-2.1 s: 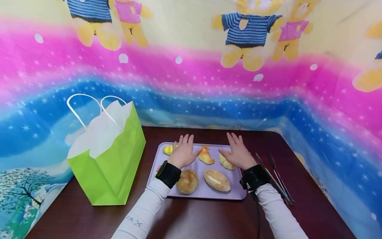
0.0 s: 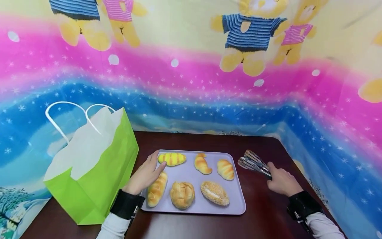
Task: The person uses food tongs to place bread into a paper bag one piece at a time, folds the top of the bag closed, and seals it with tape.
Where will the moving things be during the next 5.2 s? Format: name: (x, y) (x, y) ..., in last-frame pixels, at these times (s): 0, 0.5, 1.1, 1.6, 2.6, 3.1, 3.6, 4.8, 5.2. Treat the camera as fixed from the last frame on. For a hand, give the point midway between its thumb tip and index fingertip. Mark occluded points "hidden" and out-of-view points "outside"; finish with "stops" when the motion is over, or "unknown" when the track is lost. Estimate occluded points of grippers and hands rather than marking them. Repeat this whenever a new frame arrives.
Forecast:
metal food tongs: (260, 167) (247, 168) (242, 168) (239, 169) (233, 169) (232, 168) (232, 166) (217, 150) (210, 147)
plump striped croissant roll: (226, 169) (226, 169) (226, 169) (226, 169) (223, 166) (223, 166) (222, 165) (206, 149) (198, 145)
left hand: (162, 157) (158, 162) (149, 177) (147, 182) (148, 182) (148, 182) (148, 186) (145, 195) (144, 196)
right hand: (268, 174) (255, 176) (251, 177) (249, 176) (241, 178) (242, 177) (241, 177) (227, 161) (221, 158)

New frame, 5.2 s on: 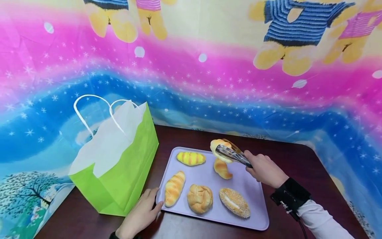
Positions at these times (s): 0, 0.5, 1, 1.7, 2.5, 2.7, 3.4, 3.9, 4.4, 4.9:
metal food tongs: (236, 155) (229, 154) (225, 155) (221, 152) (207, 145) (198, 142) (167, 138) (141, 137) (125, 140) (126, 144)
plump striped croissant roll: (221, 149) (214, 149) (210, 149) (206, 148) (189, 140) (179, 136) (147, 136) (120, 136) (105, 140) (106, 143)
left hand: (161, 197) (148, 198) (70, 178) (82, 167) (83, 161) (84, 160) (85, 160) (86, 161) stops
right hand: (246, 166) (239, 166) (235, 166) (231, 165) (217, 155) (209, 151) (182, 149) (160, 144) (144, 146) (145, 147)

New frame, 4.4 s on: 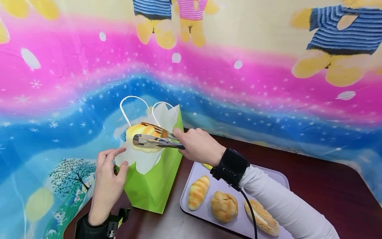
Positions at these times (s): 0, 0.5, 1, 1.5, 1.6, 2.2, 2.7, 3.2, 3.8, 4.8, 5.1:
metal food tongs: (162, 138) (162, 142) (164, 144) (186, 141) (191, 140) (230, 144) (243, 155) (257, 174) (270, 200) (282, 222) (283, 224)
green paper bag: (152, 161) (152, 161) (153, 161) (154, 158) (154, 158) (154, 156) (154, 156) (154, 156) (153, 157) (154, 154) (155, 154)
right hand: (179, 146) (180, 147) (185, 147) (207, 147) (211, 147) (246, 155) (259, 168) (271, 187) (286, 212) (299, 235) (300, 238)

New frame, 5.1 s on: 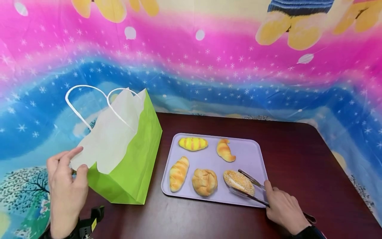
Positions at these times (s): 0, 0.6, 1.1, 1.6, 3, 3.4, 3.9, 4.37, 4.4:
metal food tongs: (255, 190) (256, 190) (255, 184) (251, 176) (222, 152) (215, 145) (203, 138) (195, 134) (194, 134)
oval sesame bread with cream: (239, 183) (240, 181) (239, 175) (234, 168) (202, 144) (193, 137) (180, 131) (171, 127) (171, 127)
green paper bag: (119, 149) (119, 150) (118, 153) (117, 156) stops
right hand: (270, 199) (271, 199) (269, 194) (264, 186) (236, 158) (228, 151) (221, 144) (215, 140) (215, 139)

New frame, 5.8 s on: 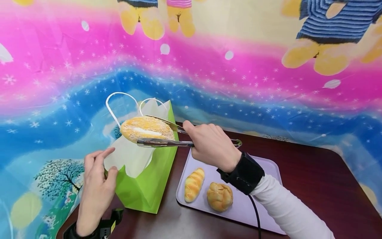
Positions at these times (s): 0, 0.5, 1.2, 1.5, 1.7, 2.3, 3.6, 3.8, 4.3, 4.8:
metal food tongs: (172, 135) (160, 140) (158, 144) (162, 141) (166, 140) (205, 134) (242, 158) (244, 161) (254, 173) (255, 173)
oval sesame bread with cream: (147, 131) (137, 137) (138, 162) hidden hidden hidden hidden hidden hidden hidden
right hand: (198, 139) (182, 141) (181, 146) (186, 144) (190, 144) (227, 141) (257, 169) (261, 174) (269, 183) (270, 184)

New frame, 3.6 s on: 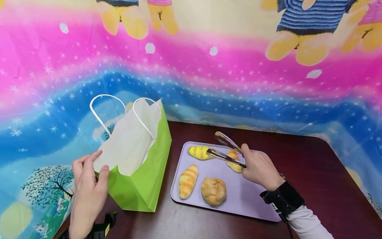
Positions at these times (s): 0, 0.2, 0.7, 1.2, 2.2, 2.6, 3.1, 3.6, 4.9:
metal food tongs: (231, 152) (234, 155) (245, 166) (246, 166) (245, 167) (246, 167) (247, 166) (248, 163) (235, 146)
curved orange croissant: (234, 161) (234, 161) (234, 161) (234, 161) (235, 157) (236, 157) (236, 156) (235, 153) (217, 133)
right hand: (246, 162) (250, 166) (259, 175) (260, 175) (258, 177) (258, 177) (260, 176) (260, 175) (248, 157)

